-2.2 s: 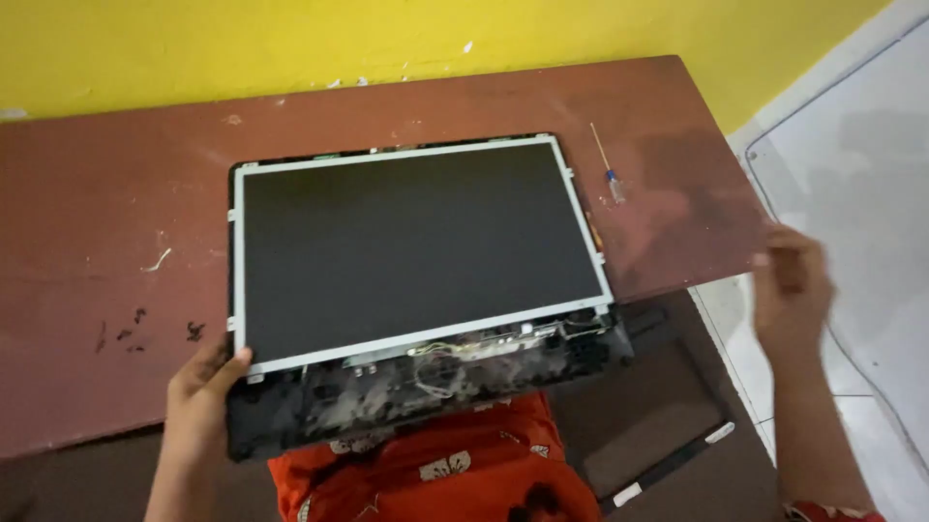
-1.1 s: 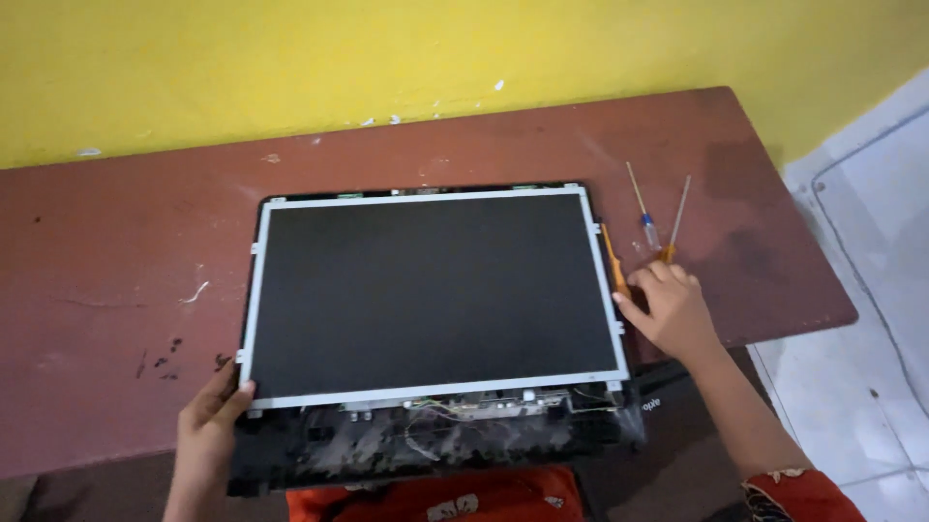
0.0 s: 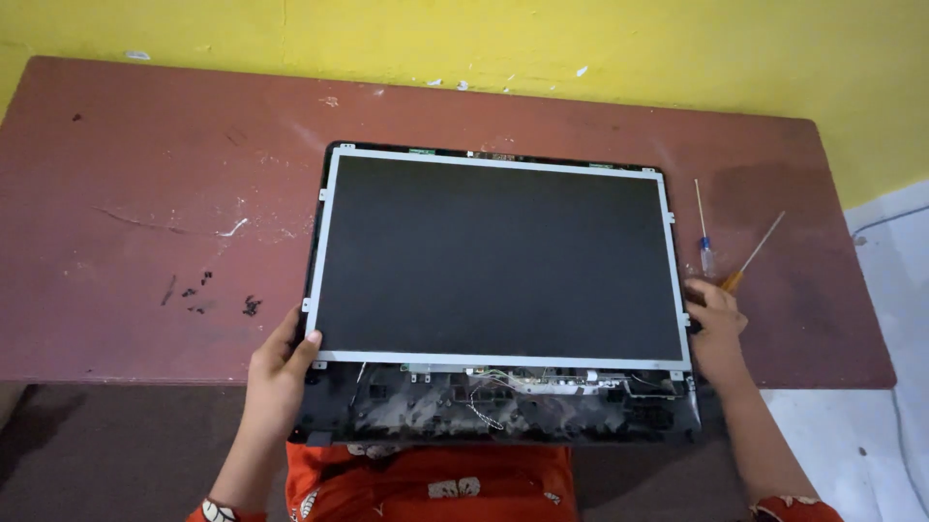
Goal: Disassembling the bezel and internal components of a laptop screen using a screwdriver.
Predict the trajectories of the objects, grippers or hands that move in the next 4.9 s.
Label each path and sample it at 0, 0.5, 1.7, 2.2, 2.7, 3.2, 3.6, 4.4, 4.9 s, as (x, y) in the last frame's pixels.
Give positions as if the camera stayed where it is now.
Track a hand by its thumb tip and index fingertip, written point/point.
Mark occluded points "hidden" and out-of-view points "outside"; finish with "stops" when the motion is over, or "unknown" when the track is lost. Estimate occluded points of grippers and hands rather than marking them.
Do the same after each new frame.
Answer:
laptop screen assembly: (496, 287) (499, 287) (492, 295) (497, 287) (475, 285) (469, 295) (431, 284) stops
yellow screwdriver with red cap: hidden hidden hidden (733, 329) (648, 302) (387, 283) (277, 254) (261, 242) (225, 235)
left hand: (313, 334)/(321, 304) (315, 332)/(313, 304) (311, 334)/(302, 307) (311, 334)/(302, 303) (320, 354)/(313, 308) (313, 362)/(303, 327) (292, 346)/(298, 316) (285, 346)/(298, 317) (292, 348)/(299, 320)
right hand: (677, 324)/(670, 300) (685, 302)/(676, 269) (707, 364)/(681, 328) (734, 375)/(703, 357) (641, 326)/(656, 314) (383, 307)/(388, 283) (280, 262)/(283, 247) (257, 228)/(263, 231) (222, 238)/(229, 226)

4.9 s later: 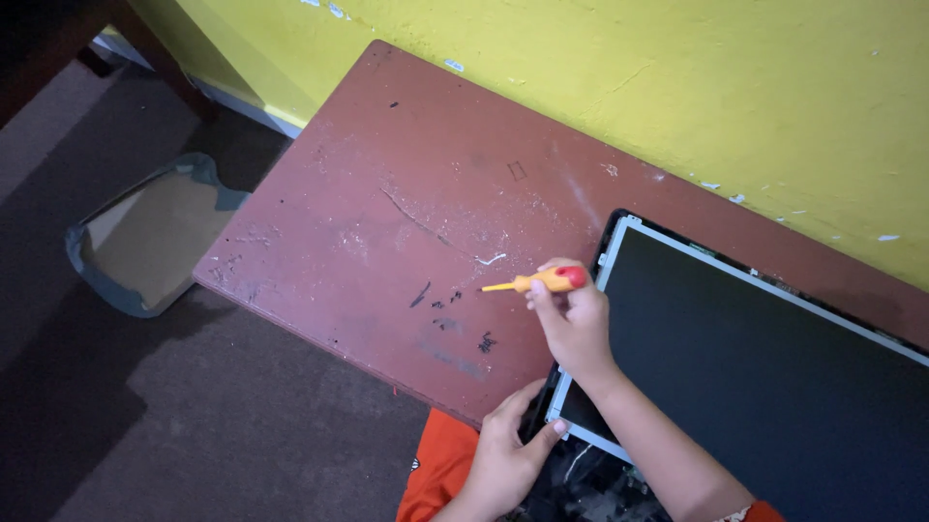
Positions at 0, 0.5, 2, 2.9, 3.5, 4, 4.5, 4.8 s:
laptop screen assembly: (758, 413) (758, 414) (763, 435) (764, 443) (747, 435) (764, 444) (751, 420) (740, 415)
yellow screwdriver with red cap: (536, 281) (520, 286) (622, 387) (705, 263) outside (798, 368) (558, 338) (553, 337)
left hand: (564, 415)/(551, 380) (563, 415)/(550, 380) (539, 422)/(552, 381) (564, 422)/(552, 384) (554, 417)/(532, 382) (563, 423)/(554, 388) stops
right hand: (536, 284)/(539, 274) (520, 293)/(521, 275) (614, 374)/(612, 379) (694, 271)/(702, 255) outside (791, 373)/(800, 355) (558, 340)/(552, 330) (554, 341)/(550, 326)

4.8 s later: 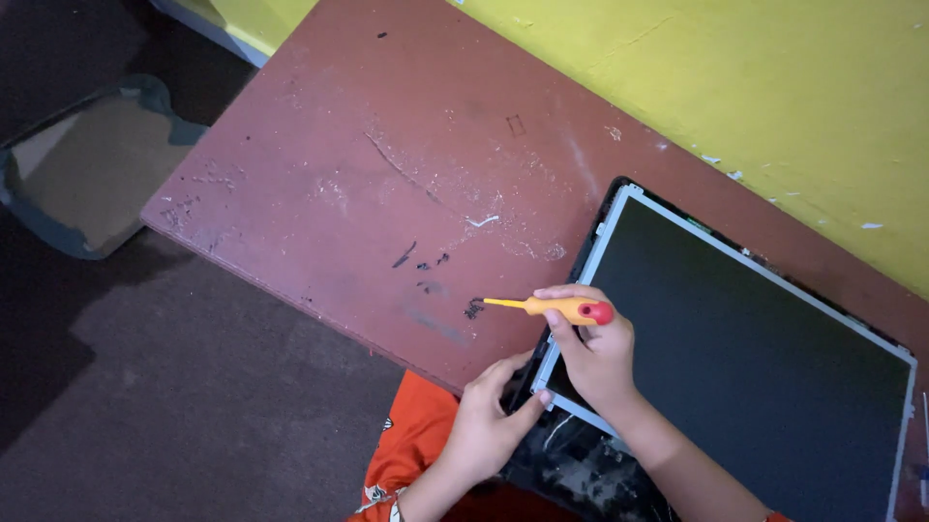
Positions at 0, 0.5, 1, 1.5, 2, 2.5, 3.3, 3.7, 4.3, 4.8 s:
laptop screen assembly: (733, 394) (739, 407) (740, 429) (730, 441) (716, 449) (709, 441) (707, 433) (709, 454) (711, 457) (715, 463)
yellow screwdriver with red cap: (550, 307) (582, 306) (579, 320) (597, 341) (570, 345) (596, 244) (600, 256) (594, 284) (515, 275) (535, 284)
small black screw: (478, 300) (498, 296) (502, 298) (538, 302) (502, 313) (512, 255) (528, 255) (515, 272) (454, 259) (459, 294)
left hand: (548, 389)/(541, 355) (550, 393)/(540, 358) (549, 429)/(539, 392) (542, 453)/(542, 405) (518, 465)/(517, 411) (555, 461)/(506, 366) (547, 453)/(508, 365) (545, 478)/(504, 383) stops
right hand: (551, 312)/(548, 295) (593, 303)/(580, 298) (588, 325)/(581, 313) (595, 349)/(601, 330) (576, 356)/(576, 338) (625, 239)/(605, 236) (620, 252)/(611, 247) (609, 286)/(600, 275) (510, 291)/(516, 265) (546, 280)/(545, 273)

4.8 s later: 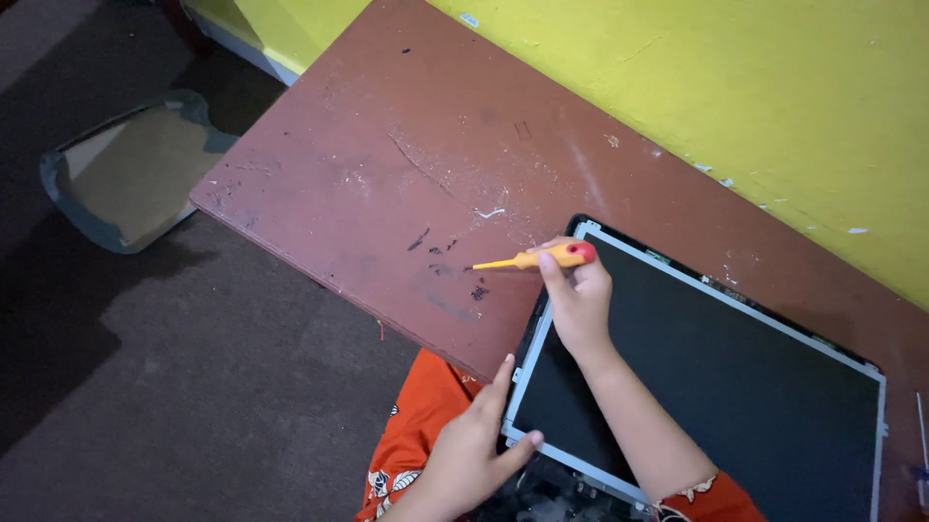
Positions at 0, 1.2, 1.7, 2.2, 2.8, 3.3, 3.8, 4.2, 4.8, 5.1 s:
yellow screwdriver with red cap: (536, 260) (557, 274) (555, 274) (553, 280) (553, 301) (566, 351) (564, 365) (559, 364) (578, 389) (566, 372)
small black screw: (467, 268) (483, 314) (484, 315) (483, 317) (506, 356) (535, 381) (538, 383) (535, 382) (556, 395) hidden
left hand: (541, 431)/(508, 353) (479, 322)/(475, 314) (479, 327)/(475, 320) (476, 327)/(477, 319) (498, 362)/(500, 353) (526, 382)/(530, 373) (516, 380)/(529, 373) (517, 384)/(530, 373) (516, 379)/(532, 362) (541, 374)/(541, 374)
right hand: (545, 256)/(546, 250) (562, 253)/(559, 257) (561, 256)/(556, 263) (557, 261)/(552, 269) (552, 294)/(589, 242) (548, 366)/(572, 328) (544, 373)/(558, 348) (537, 372)/(555, 337) (552, 403)/(626, 399) (561, 422)/(616, 358)

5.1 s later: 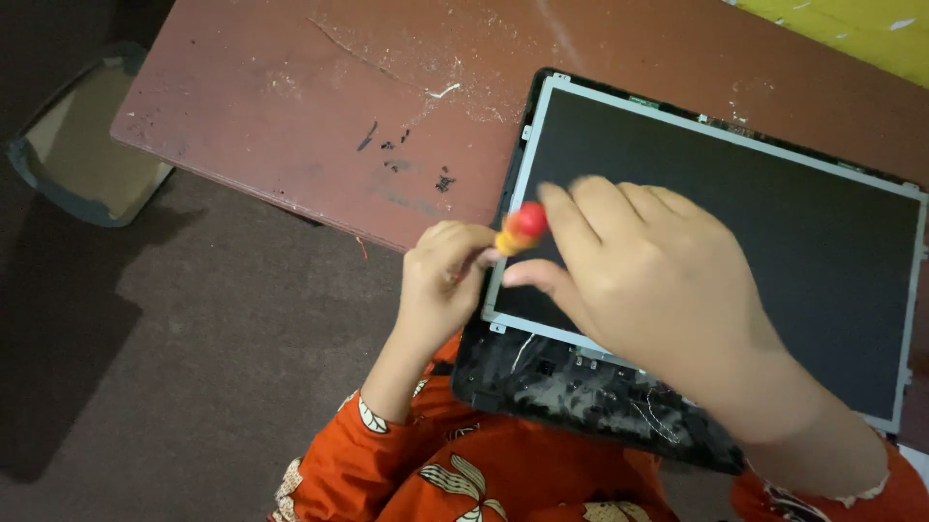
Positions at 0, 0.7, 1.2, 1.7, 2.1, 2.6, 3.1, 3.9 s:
yellow screwdriver with red cap: (515, 233) (518, 248) (504, 253) (511, 250) (514, 237) (524, 252) (510, 252) (508, 261)
left hand: (499, 248)/(499, 247) (496, 258)/(522, 241) (483, 260)/(512, 246) (503, 250)/(515, 255) (494, 242)/(511, 259) (496, 254)/(518, 261) (512, 256)/(496, 264) (501, 301)/(479, 242)
right hand: (499, 281)/(559, 200) (593, 257)/(556, 259) (510, 259)/(539, 257) (602, 275)/(526, 260) (584, 269)/(505, 255) (505, 290)/(522, 201) (466, 290)/(568, 259) (499, 248)/(537, 210)

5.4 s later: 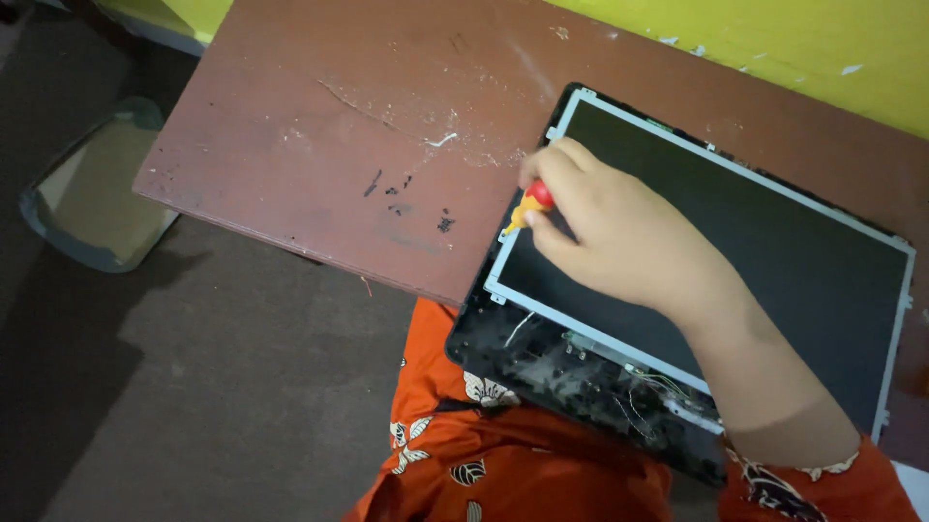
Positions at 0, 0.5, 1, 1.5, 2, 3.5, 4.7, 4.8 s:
yellow screwdriver with red cap: (527, 210) (476, 167) (446, 180) (533, 213) (562, 243) (541, 260) (536, 269) (538, 269)
small black screw: hidden (397, 181) (391, 181) (437, 229) (470, 268) (506, 296) stops
right hand: (531, 211)/(534, 201) (482, 181)/(482, 153) (458, 192)/(454, 170) (561, 196)/(553, 202) (599, 220)/(578, 231) (550, 262)/(553, 240) (539, 270)/(550, 265) (542, 271)/(557, 267)

